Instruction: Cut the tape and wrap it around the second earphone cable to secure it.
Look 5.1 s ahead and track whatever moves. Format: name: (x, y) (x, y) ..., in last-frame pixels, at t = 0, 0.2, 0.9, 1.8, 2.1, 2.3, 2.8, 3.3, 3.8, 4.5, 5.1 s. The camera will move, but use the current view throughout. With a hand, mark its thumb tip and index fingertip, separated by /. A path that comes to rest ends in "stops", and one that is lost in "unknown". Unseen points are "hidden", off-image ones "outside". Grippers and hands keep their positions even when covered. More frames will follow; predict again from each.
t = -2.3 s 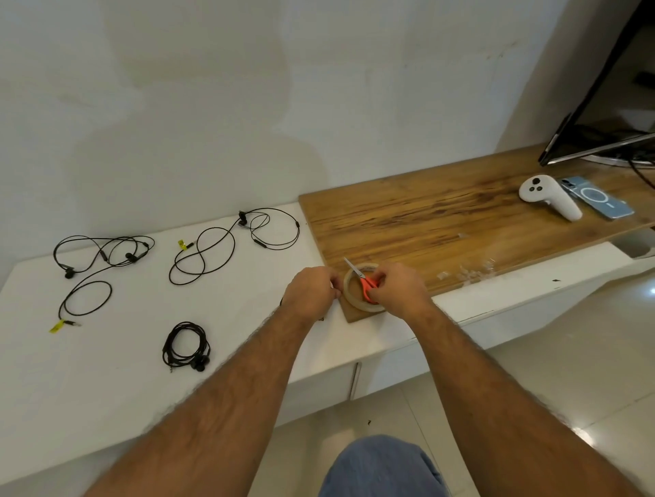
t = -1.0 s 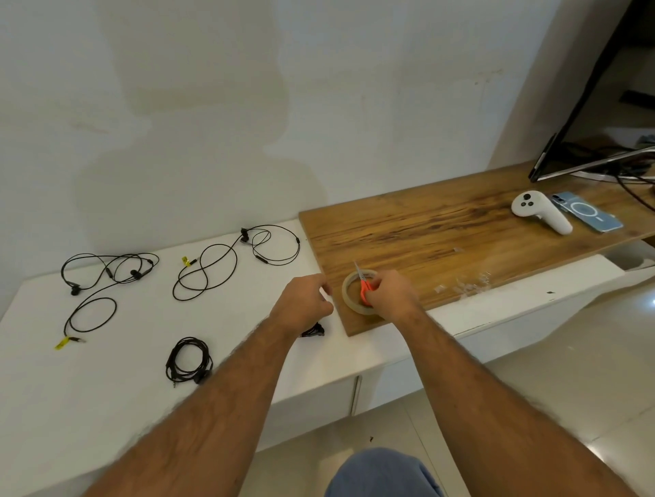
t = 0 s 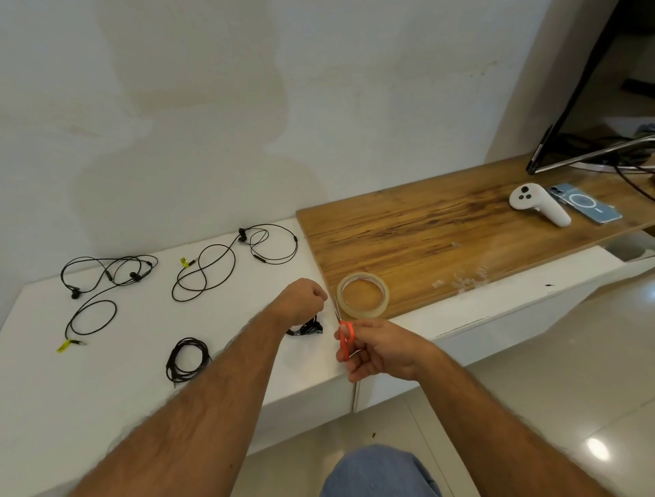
orange-handled scissors: (345, 333) (344, 334) (344, 330) (344, 329) (343, 329) (343, 329) (366, 289) (357, 292) (365, 290) (372, 282) (365, 291)
left hand: (315, 302)/(325, 297) (324, 299)/(328, 299) (324, 300)/(323, 309) (323, 301)/(323, 307) (322, 302)/(322, 306) (314, 293)/(313, 303) (325, 307)/(326, 284) (326, 301)/(325, 284) (326, 304)/(332, 292) (339, 306)/(326, 291) (331, 309)/(319, 291)
right hand: (339, 331)/(334, 340) (336, 328)/(333, 342) (336, 324)/(333, 334) (335, 330)/(333, 335) (336, 332)/(334, 337) (337, 334)/(333, 338) (365, 296)/(368, 290) (358, 296)/(362, 294) (365, 291)/(372, 294) (373, 284)/(380, 284) (369, 293)/(375, 294)

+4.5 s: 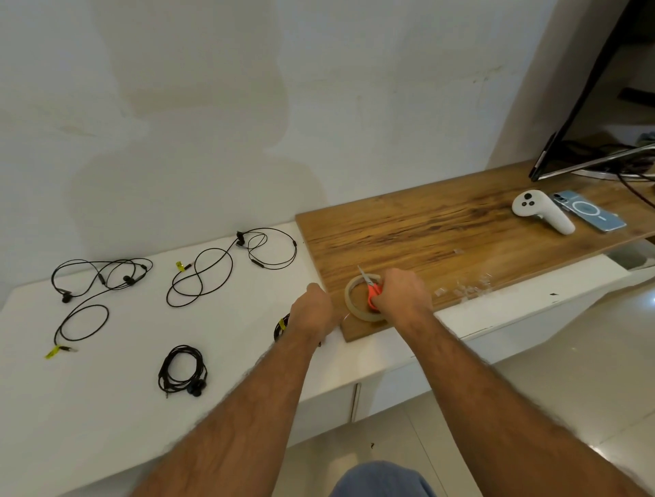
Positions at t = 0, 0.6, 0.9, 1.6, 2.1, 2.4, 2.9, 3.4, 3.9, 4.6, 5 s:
orange-handled scissors: (372, 290) (365, 298) (364, 300) (369, 303) stops
piece of clear tape: hidden hidden hidden (188, 312) (132, 337) (158, 347) (206, 336) (212, 335) (189, 339) (156, 302) (92, 278)
black wired earphones: (183, 371) (183, 371) (183, 371) (183, 371) (183, 371) (183, 371) (182, 361) (180, 351) (182, 349) (153, 333) (93, 322)
left hand: (338, 314)/(325, 299) (330, 317)/(317, 298) (328, 304)/(321, 290) (184, 315)/(191, 317) (134, 342)/(138, 342) (159, 346)/(162, 349) (213, 357)/(190, 368) (181, 374)/(189, 371) (175, 353)/(179, 365) (146, 307)/(146, 320) (85, 281)/(70, 312)
right hand: (373, 292)/(380, 292) (370, 301)/(376, 302) (373, 292)/(369, 288) (193, 313)/(196, 312) (138, 340)/(136, 338) (160, 351)/(167, 344) (213, 332)/(211, 325) (218, 331)/(216, 327) (199, 340)/(188, 342) (166, 306)/(161, 306) (86, 266)/(104, 271)

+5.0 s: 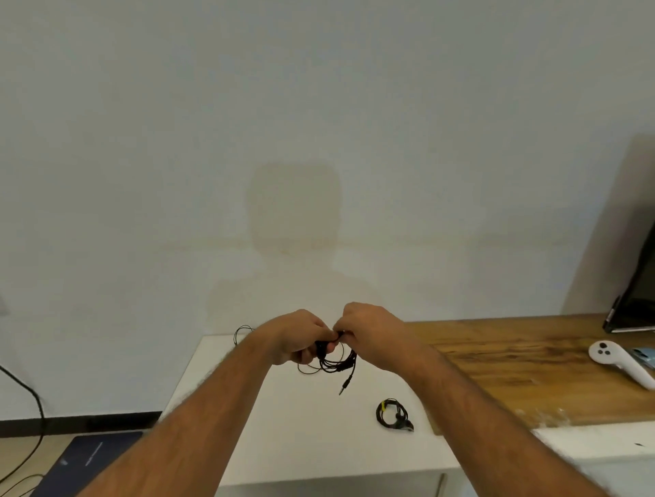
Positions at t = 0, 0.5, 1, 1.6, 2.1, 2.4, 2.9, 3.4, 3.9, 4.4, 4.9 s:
black wired earphones: (337, 356) (332, 354) (335, 356) (335, 365) (337, 368) (334, 355) (334, 350) (334, 358) (340, 350) (339, 354) (333, 385)
left hand: (334, 336)/(334, 348) (329, 332)/(329, 339) (330, 335)/(335, 339) (330, 344)/(336, 348) (334, 349)/(340, 354) (331, 336)/(339, 342) (330, 332)/(336, 340) (335, 333)/(335, 344) (339, 323)/(341, 329) (335, 331)/(339, 337) (330, 378)/(336, 377)
right hand: (338, 329)/(335, 333) (337, 321)/(337, 330) (341, 323)/(337, 331) (344, 334)/(336, 338) (346, 345)/(347, 331) (344, 328)/(344, 330) (341, 329)/(338, 318) (339, 340)/(342, 345) (339, 332)/(344, 344) (340, 340)/(343, 348) (333, 385)/(335, 390)

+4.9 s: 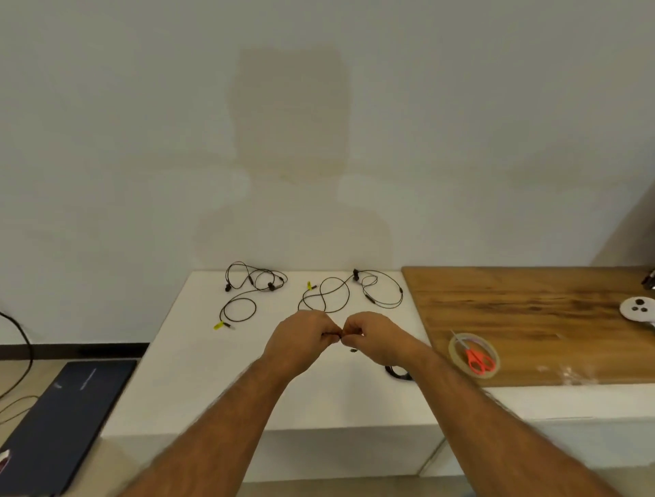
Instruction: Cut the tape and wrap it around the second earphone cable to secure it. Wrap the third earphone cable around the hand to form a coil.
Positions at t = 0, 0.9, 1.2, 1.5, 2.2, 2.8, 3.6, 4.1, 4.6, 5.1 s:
black wired earphones: (343, 337) (340, 368) (343, 369) (346, 368) (349, 363) stops
black wired earphones with yellow tag: (349, 291) (349, 291) (349, 291) (349, 291) (336, 293) (302, 242) outside outside outside outside
left hand: (340, 330)/(346, 328) (325, 374)/(330, 361) (328, 378)/(329, 350) (334, 358)/(331, 337) (305, 326)/(303, 313) (287, 280)/(280, 268) (309, 132)/(292, 114) outside outside outside
right hand: (342, 337)/(344, 342) (348, 373)/(350, 374) (361, 353)/(355, 357) (362, 349)/(358, 347) (322, 313)/(321, 307) (302, 222)/(298, 224) outside outside outside outside

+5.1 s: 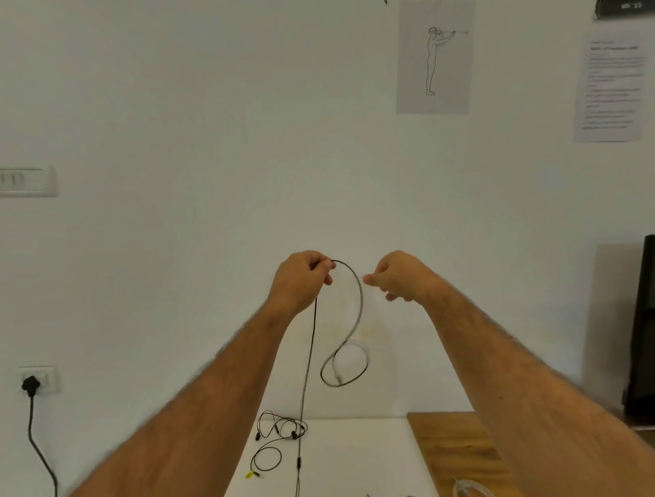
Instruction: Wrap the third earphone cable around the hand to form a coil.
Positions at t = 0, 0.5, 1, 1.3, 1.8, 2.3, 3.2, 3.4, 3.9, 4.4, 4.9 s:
black wired earphones with yellow tag: (338, 263) (331, 309) (349, 265) (351, 268) (356, 257) (348, 257) (351, 252) (355, 259) (372, 294) (373, 256) (345, 273)
left hand: (326, 258)/(334, 265) (327, 277)/(326, 289) (343, 266)/(348, 273) (347, 258)/(348, 269) (320, 282)/(324, 299) (324, 309)/(312, 344) (279, 319)/(292, 335) (312, 322)/(313, 338) (340, 295)/(333, 303) (346, 259)/(360, 269) (342, 230)/(355, 230)
right hand: (363, 274)/(376, 284) (334, 277)/(321, 273) (361, 260)/(357, 263) (354, 257)/(357, 259) (390, 220)/(389, 214) (382, 195)/(375, 194) (405, 207)/(417, 235) (384, 243)/(387, 249) (375, 300)/(352, 274) (386, 261)/(385, 260) (343, 288)/(347, 299)

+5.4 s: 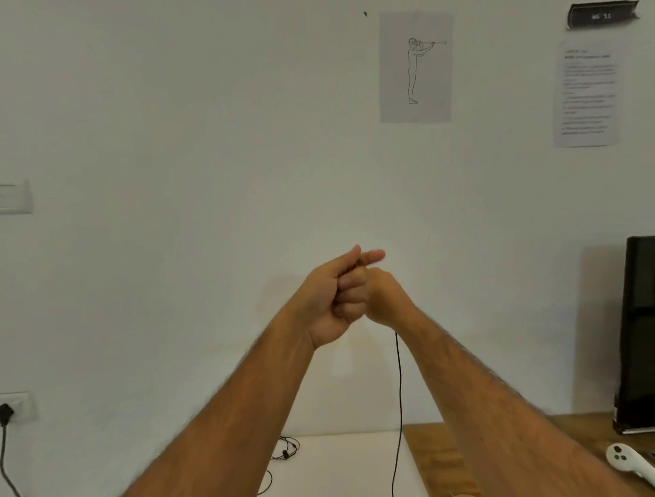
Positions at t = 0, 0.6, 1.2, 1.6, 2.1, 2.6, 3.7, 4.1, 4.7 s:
black wired earphones with yellow tag: (397, 348) (330, 315) (353, 300) (345, 311) (329, 335) (343, 319) (337, 297) (346, 317) (330, 306)
left hand: (360, 250)/(382, 258) (315, 289)/(327, 295) (350, 299)/(356, 320) (346, 293)/(349, 310) (314, 278)/(327, 295) (345, 288)/(355, 315) (326, 257)/(351, 278) (340, 289)/(352, 326) (295, 262)/(350, 280)
right hand: (343, 291)/(346, 302) (339, 312)/(341, 328) (360, 280)/(360, 286) (352, 298)/(352, 311) (337, 342)/(337, 354) (355, 292)/(356, 303) (336, 322)/(339, 335) (351, 312)/(353, 322) (332, 346)/(325, 360)

